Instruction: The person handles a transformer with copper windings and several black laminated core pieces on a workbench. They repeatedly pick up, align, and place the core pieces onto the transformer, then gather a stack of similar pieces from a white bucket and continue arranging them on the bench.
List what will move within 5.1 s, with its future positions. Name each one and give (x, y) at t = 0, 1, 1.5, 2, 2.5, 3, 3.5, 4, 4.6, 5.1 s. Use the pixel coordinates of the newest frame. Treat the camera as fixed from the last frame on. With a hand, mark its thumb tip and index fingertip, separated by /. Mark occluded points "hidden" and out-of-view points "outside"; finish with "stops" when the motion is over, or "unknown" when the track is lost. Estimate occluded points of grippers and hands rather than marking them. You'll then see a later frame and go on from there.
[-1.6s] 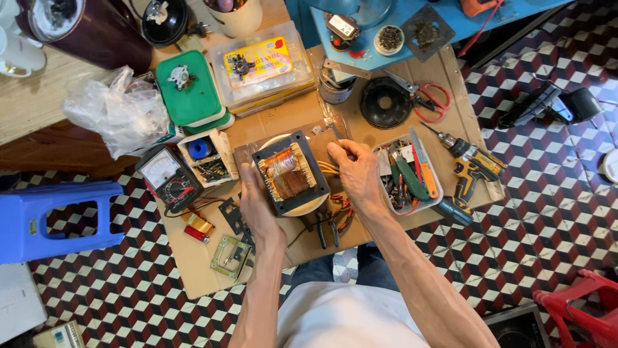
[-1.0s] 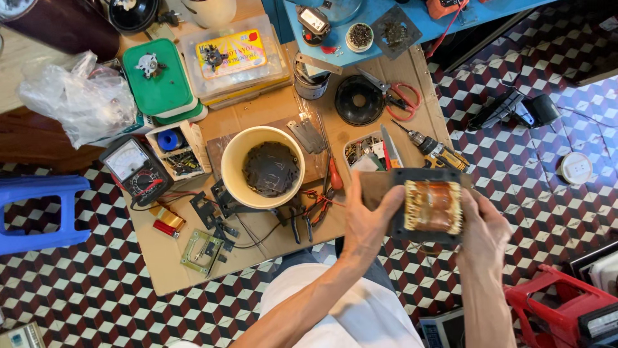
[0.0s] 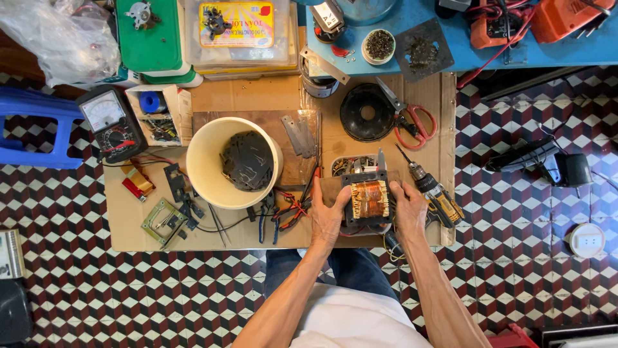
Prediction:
copper-wound transformer on wooden board: (366, 200) (346, 194) stops
left hand: (350, 191)/(315, 176) (239, 169)/(228, 148) (255, 170)/(251, 155) (252, 166)/(227, 138) (247, 156)/(232, 146) (249, 152)/(226, 134) (248, 155)/(230, 139) (257, 156)/(238, 131) (250, 155)/(238, 149) (256, 162)/(244, 143)
right hand: (393, 183)/(396, 181) (389, 264)/(404, 256) (348, 296)/(362, 290) (335, 274)/(344, 268) (337, 269)/(344, 263) (327, 275)/(335, 268) (322, 278)/(330, 271) (254, 206)/(271, 193) (245, 180)/(259, 158) (244, 181)/(258, 160)

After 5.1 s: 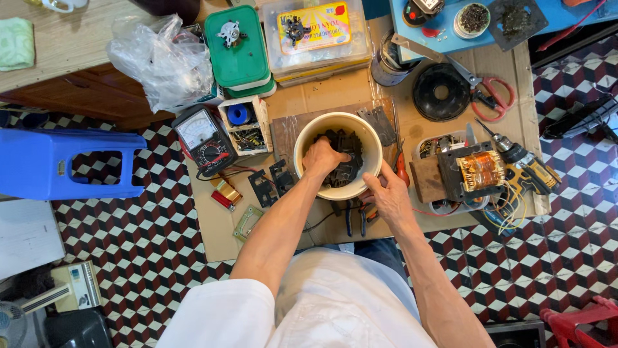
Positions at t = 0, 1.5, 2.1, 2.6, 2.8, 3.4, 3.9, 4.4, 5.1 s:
stack of black core laminations: (343, 160) (330, 156) (338, 160) (321, 159) (314, 171) (323, 182) (320, 186) (302, 185) (296, 193)
black E-shaped lamination: hidden hidden hidden hidden hidden hidden hidden (390, 146) (397, 163)
left hand: (351, 161)/(331, 146) (350, 156)/(346, 151) (338, 156)/(330, 146) (320, 158)/(318, 150) (307, 167)/(310, 158) (314, 184)/(321, 169) (305, 188)/(315, 172) (288, 187)/(294, 171) (282, 194)/(284, 178)
right hand: (366, 175)/(369, 155) (361, 177)/(363, 162) (363, 175)/(367, 155) (363, 173)/(366, 154) (363, 177)/(366, 160) (355, 174)/(359, 172) (359, 175)/(359, 170) (425, 165)/(417, 163) (409, 171)/(408, 163)

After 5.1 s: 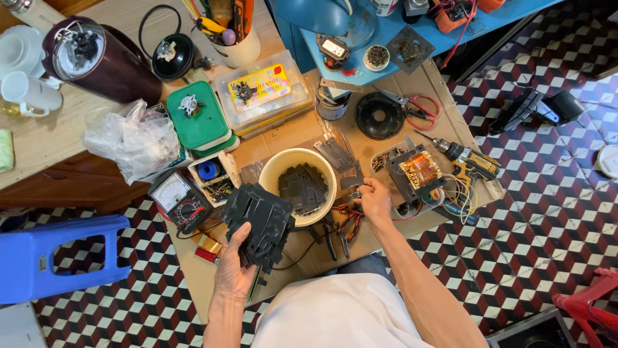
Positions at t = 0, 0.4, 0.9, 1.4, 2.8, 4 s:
stack of black core laminations: (259, 223) (276, 212) (289, 209) (284, 217) (281, 216) (268, 209)
black E-shaped lamination bunch: hidden hidden hidden (318, 194) (348, 187) (341, 186)
left hand: (246, 227)/(247, 213) (268, 213)/(268, 201) (280, 213)/(283, 203) (272, 221)/(278, 208) (270, 218)/(277, 206) (247, 207)/(255, 204)
right hand: (363, 185)/(361, 179) (352, 185)/(349, 178) (319, 196)/(321, 193) (340, 190)/(340, 188) (351, 176)/(351, 179) (342, 176)/(347, 178)

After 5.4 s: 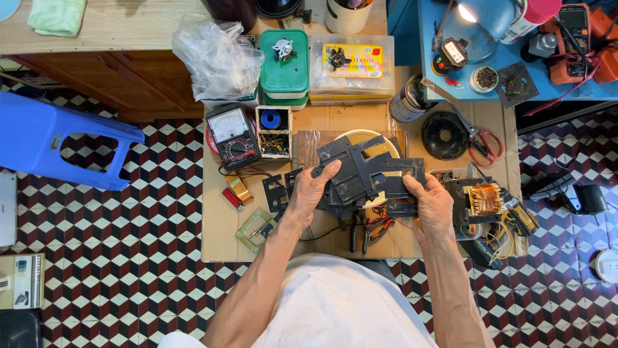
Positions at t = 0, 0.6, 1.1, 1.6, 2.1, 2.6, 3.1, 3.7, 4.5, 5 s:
stack of black core laminations: (346, 177) (337, 174) (343, 193) (339, 179) (348, 195) (315, 184) (296, 194) (299, 198) (362, 184) (363, 184)
black E-shaped lamination bunch: (402, 186) (399, 175) (394, 154) (385, 167) (389, 166) (416, 191) (430, 165) (394, 202) hidden hidden
left hand: (337, 165)/(340, 161) (329, 164)/(331, 164) (338, 181)/(340, 185) (333, 171)/(337, 168) (339, 182)/(343, 180) (302, 170)/(309, 164) (276, 185)/(285, 177) (287, 186)/(293, 184) (360, 173)/(358, 173) (360, 179)/(357, 173)
right hand: (407, 176)/(408, 173) (402, 168)/(399, 159) (392, 145)/(389, 140) (395, 157)/(392, 156) (405, 165)/(408, 156) (433, 191)/(424, 181) (438, 173)/(434, 166) (396, 210)/(399, 205) (371, 189)/(375, 183) (400, 172)/(396, 173)

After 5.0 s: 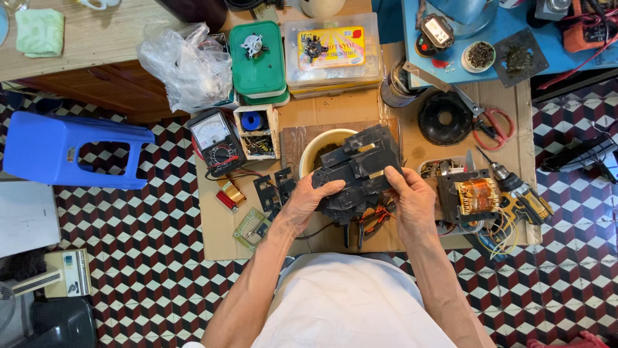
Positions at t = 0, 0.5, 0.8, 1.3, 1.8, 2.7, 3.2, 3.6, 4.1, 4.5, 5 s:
stack of black core laminations: (348, 187) (352, 185) (346, 184) (315, 174) (323, 176) (339, 168) (340, 165) (359, 177) (356, 184) (354, 183) (333, 174)
black E-shaped lamination bunch: (372, 155) (366, 163) (383, 160) (440, 169) (384, 171) hidden hidden hidden hidden hidden hidden
narrow black lamination strip: hidden hidden (351, 171) (328, 165) (336, 170) (414, 132) hidden hidden hidden hidden hidden
black E-shaped lamination: hidden hidden hidden hidden hidden hidden hidden hidden (384, 186) (398, 186) (406, 176)
left hand: (341, 184)/(343, 173) (350, 180)/(350, 170) (346, 179)/(348, 168) (310, 164)/(315, 157) (318, 166)/(319, 162) (334, 155)/(335, 154) (327, 148)/(334, 150) (336, 146)/(356, 154) (334, 153)/(351, 158) (331, 152)/(351, 157) (305, 152)/(322, 152)
right hand: (391, 170)/(388, 170) (379, 179)/(374, 174) (396, 171)/(391, 170) (442, 184)/(438, 182) (384, 189)/(394, 182) (417, 149)/(411, 154) (422, 139)/(421, 138) (371, 174)/(380, 160) (401, 182)/(403, 173) (431, 184)/(429, 179) (415, 192)/(418, 187)

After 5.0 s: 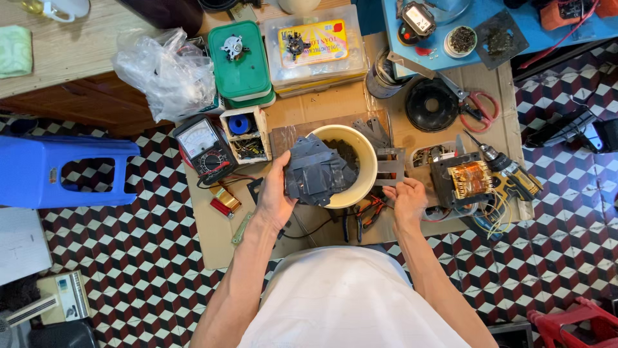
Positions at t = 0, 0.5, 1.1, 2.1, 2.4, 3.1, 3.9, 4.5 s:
stack of black core laminations: (317, 172) (335, 176) (310, 180) (335, 212) (387, 209) (369, 204) (354, 201) (303, 172)
black E-shaped lamination bunch: hidden hidden hidden hidden hidden (450, 203) (386, 181) (399, 177)
left hand: (286, 152)/(303, 151) (309, 157)/(326, 156) (280, 166)/(293, 163) (305, 190)/(326, 189) (362, 179)/(379, 190) (346, 204)/(359, 188) (341, 210)/(354, 178) (296, 180)/(299, 164)
right hand: (399, 182)/(402, 177) (366, 171)/(375, 161) (387, 169)/(382, 168) (379, 199)/(367, 195) (413, 198)/(416, 188) (493, 200)/(495, 199) (414, 174)/(415, 171) (415, 186)/(415, 186)

